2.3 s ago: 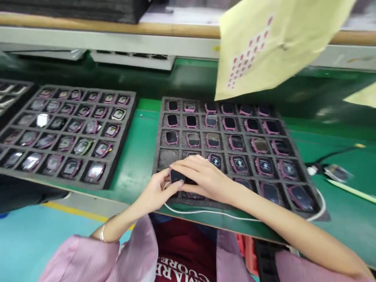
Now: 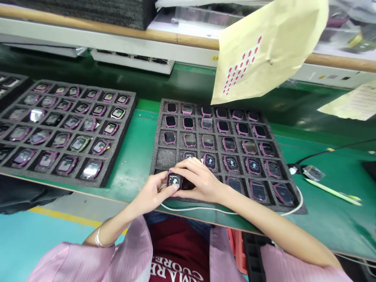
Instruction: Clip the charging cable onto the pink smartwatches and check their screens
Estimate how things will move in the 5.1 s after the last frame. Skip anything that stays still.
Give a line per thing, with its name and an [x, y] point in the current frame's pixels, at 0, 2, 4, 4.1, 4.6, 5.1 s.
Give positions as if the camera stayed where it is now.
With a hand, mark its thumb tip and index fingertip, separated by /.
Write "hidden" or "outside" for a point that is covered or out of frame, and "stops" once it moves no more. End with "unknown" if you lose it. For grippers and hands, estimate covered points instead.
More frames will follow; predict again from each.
black charging clip with white cable: [165, 186] [168, 203] [178, 180] [177, 182] [174, 186] [173, 188]
pink smartwatch: [174, 180] [166, 162] [171, 156] stops
pink smartwatch: hidden [169, 187] [185, 174] [184, 175] [182, 181] [180, 183]
left hand: [179, 185]/[180, 182] [173, 220]/[173, 204] [195, 179]/[192, 170] [191, 179]/[191, 174] [188, 184]/[189, 180] [185, 186]/[187, 180]
right hand: [173, 193]/[171, 171] [168, 171]/[166, 157] [187, 187]/[184, 165] [185, 188]/[182, 166] [183, 192]/[180, 172] [181, 193]/[177, 174]

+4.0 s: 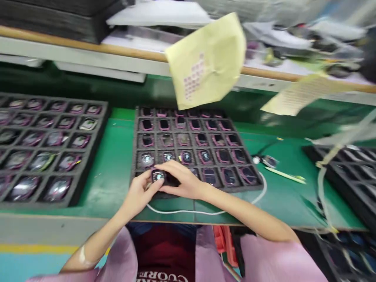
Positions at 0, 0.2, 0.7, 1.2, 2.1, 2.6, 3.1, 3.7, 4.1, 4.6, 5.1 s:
black charging clip with white cable: [150, 183] [150, 185] [148, 189] [146, 191] hidden hidden hidden [165, 185] [161, 186] stops
pink smartwatch: [158, 176] [157, 177] [155, 183] [154, 186] [146, 180] stops
pink smartwatch: hidden hidden hidden hidden [169, 189] [176, 188] [171, 190] [173, 177] [168, 179] stops
left hand: [166, 180]/[164, 172] [162, 180]/[164, 175] [160, 186]/[163, 181] [157, 188]/[160, 181] unknown
right hand: [159, 188]/[154, 168] [158, 190]/[152, 169] [155, 194]/[150, 175] [153, 195]/[148, 178] [167, 192]/[168, 181] [174, 192]/[171, 178] [172, 195]/[166, 179] [176, 186]/[168, 170] [170, 187]/[165, 172] [170, 188]/[165, 174] [169, 192]/[165, 174]

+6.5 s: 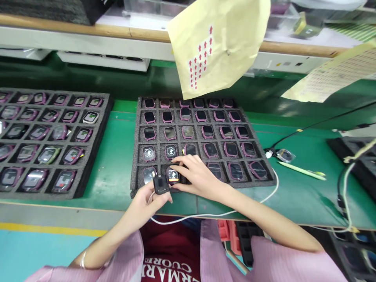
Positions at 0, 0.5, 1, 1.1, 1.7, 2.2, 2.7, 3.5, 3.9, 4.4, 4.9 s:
black charging clip with white cable: [161, 184] [182, 163] [180, 165] [184, 168] [183, 176] [183, 180] [181, 180] stops
pink smartwatch: hidden hidden [204, 161] [199, 167] [191, 171] [191, 173] [189, 174] [187, 176] [185, 176] [183, 173] [186, 178]
left hand: [170, 191]/[170, 191] [197, 180]/[192, 173] [194, 184]/[190, 176] [196, 190]/[191, 174] [196, 178]/[196, 172] [184, 169]/[190, 180] [197, 180]/[196, 179] [195, 178]/[193, 179] [191, 176]/[191, 184] [189, 174]/[190, 183] [193, 183]/[196, 181]

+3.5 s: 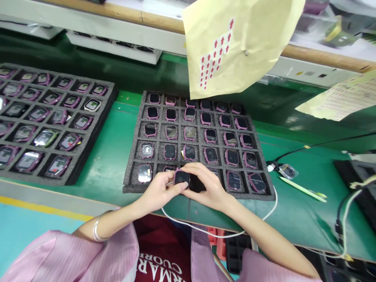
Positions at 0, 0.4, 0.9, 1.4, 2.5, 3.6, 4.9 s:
right hand: [180, 188]/[181, 171] [178, 192]/[181, 170] [186, 176]/[179, 167] [189, 188]/[181, 175] [180, 189]/[177, 171] [181, 186]/[178, 171] [186, 192]/[179, 173]

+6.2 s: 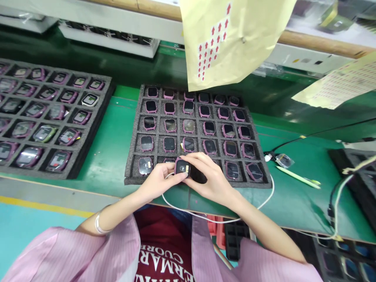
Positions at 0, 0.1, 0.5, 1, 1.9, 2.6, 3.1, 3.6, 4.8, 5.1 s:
left hand: [190, 174]/[191, 173] [189, 174]/[191, 172] [186, 180]/[188, 185] [188, 177]/[187, 179] [185, 168]/[183, 177] [184, 174]/[184, 168] [185, 175]/[184, 167] [186, 175]/[184, 170] [193, 189]/[190, 171] [190, 179]/[190, 166]
right hand: [184, 175]/[179, 159] [185, 174]/[179, 158] [189, 177]/[181, 167] [184, 190]/[179, 161] [181, 179]/[179, 157] [182, 182]/[177, 161] [183, 182]/[178, 161] [183, 182]/[178, 161] [189, 181]/[184, 162] [187, 178]/[180, 161]

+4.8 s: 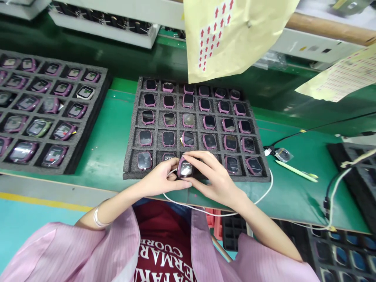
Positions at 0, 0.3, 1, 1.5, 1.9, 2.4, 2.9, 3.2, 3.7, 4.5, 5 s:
black charging clip with white cable: [176, 171] [175, 170] hidden hidden hidden hidden hidden [193, 175] [198, 167] [191, 163] [191, 170]
pink smartwatch: [185, 168] [184, 165] [182, 166] [184, 167] [183, 163] [182, 160] [184, 166] [222, 178] [247, 193] [261, 214] hidden
pink smartwatch: [211, 162] [211, 162] [211, 162] [211, 162] [211, 162] [211, 162] [211, 162] [211, 162] [211, 162] [216, 166] [199, 168]
left hand: [193, 183]/[190, 165] [190, 173]/[191, 161] [185, 169]/[188, 163] [186, 170]/[183, 171] [188, 163]/[184, 163] [186, 159]/[181, 163] [187, 170]/[185, 164] [204, 196]/[202, 175] [204, 178]/[200, 172] [199, 180]/[197, 171] [205, 178]/[204, 171]
right hand: [189, 175]/[185, 156] [187, 172]/[180, 155] [181, 178]/[178, 154] [183, 178]/[179, 157] [183, 172]/[179, 155] [182, 168]/[178, 152] [183, 178]/[180, 158] [212, 188]/[214, 166] [237, 200]/[246, 188] [213, 177]/[214, 158] [205, 176]/[199, 161]

